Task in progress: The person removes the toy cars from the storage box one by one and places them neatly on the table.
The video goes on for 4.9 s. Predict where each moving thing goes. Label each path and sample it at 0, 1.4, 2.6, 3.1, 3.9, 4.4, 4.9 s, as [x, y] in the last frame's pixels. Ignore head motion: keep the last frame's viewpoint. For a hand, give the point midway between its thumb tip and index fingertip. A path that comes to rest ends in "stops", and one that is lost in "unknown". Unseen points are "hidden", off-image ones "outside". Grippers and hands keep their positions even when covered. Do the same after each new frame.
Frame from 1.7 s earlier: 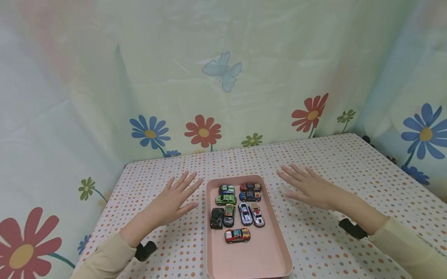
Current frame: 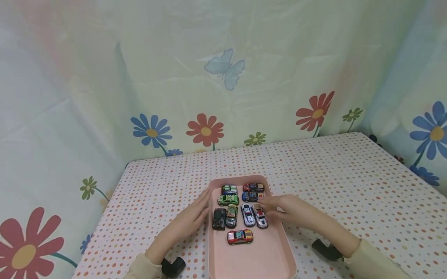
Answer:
black toy car: [219, 219] [220, 218] [217, 211] [190, 197] [187, 197] [191, 200] [187, 200]
left hand: [220, 199] [231, 218] [227, 212] [201, 198] [199, 199] [202, 200] [198, 200]

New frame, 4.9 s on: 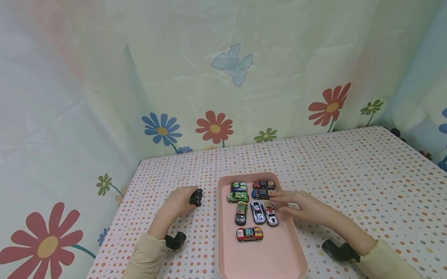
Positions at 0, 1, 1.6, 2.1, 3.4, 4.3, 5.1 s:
green and orange toy car: [241, 213] [241, 213] [241, 213] [241, 213] [243, 214] [235, 200] [202, 198]
left hand: [207, 197] [208, 196] [226, 191] [251, 212] [255, 212] [247, 199] [214, 199]

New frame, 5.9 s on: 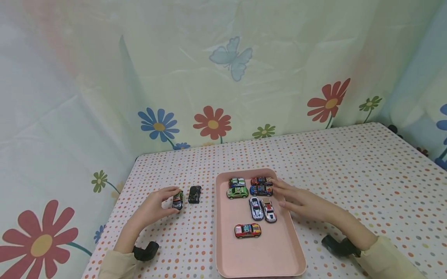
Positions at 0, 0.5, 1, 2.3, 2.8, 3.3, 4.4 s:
left hand: [189, 200] [190, 200] [190, 196] [199, 190] [230, 183] [245, 190] [247, 195]

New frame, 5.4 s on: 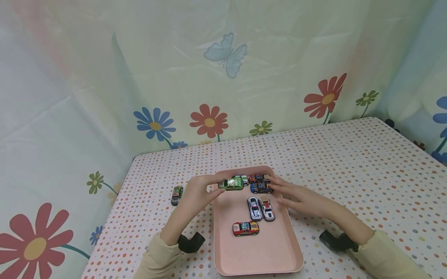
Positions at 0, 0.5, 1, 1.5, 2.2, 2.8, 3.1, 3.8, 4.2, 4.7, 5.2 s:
bright green toy car: [232, 184] [216, 194] [203, 211] [197, 220] [197, 222] stops
left hand: [235, 184] [218, 195] [205, 212] [201, 219] [202, 222] [200, 224] [196, 222] [226, 186] [242, 174] [246, 175] [246, 184]

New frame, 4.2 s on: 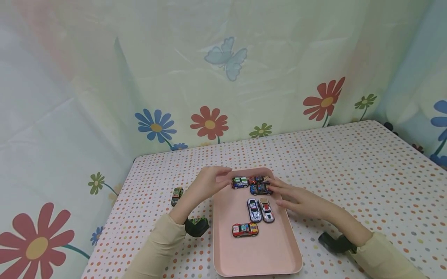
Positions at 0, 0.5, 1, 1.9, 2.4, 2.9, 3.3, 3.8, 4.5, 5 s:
green, white and blue toy car: [240, 182] [240, 182] [240, 182] [241, 183] [240, 184] [239, 181] [238, 178] [232, 175] [196, 191] [179, 211]
left hand: [242, 176] [246, 177] [246, 186] [247, 186] [248, 186] [246, 182] [244, 178] [238, 176] [201, 193] [183, 214]

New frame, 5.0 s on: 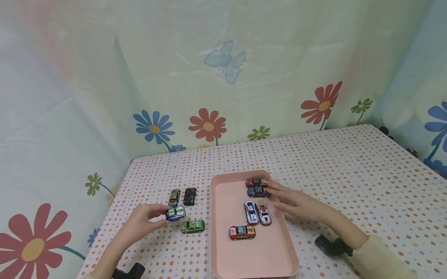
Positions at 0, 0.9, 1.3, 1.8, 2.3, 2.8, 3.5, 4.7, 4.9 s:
green, white and blue toy car: [176, 213] [167, 227] stops
red and yellow toy car: [242, 232] [242, 232] [242, 232] [242, 232] [242, 232] [242, 232] [241, 233] [182, 201] [175, 200]
left hand: [180, 215] [172, 229] [172, 229] [177, 221] [222, 212] [252, 224] [248, 234] [190, 203] [183, 202]

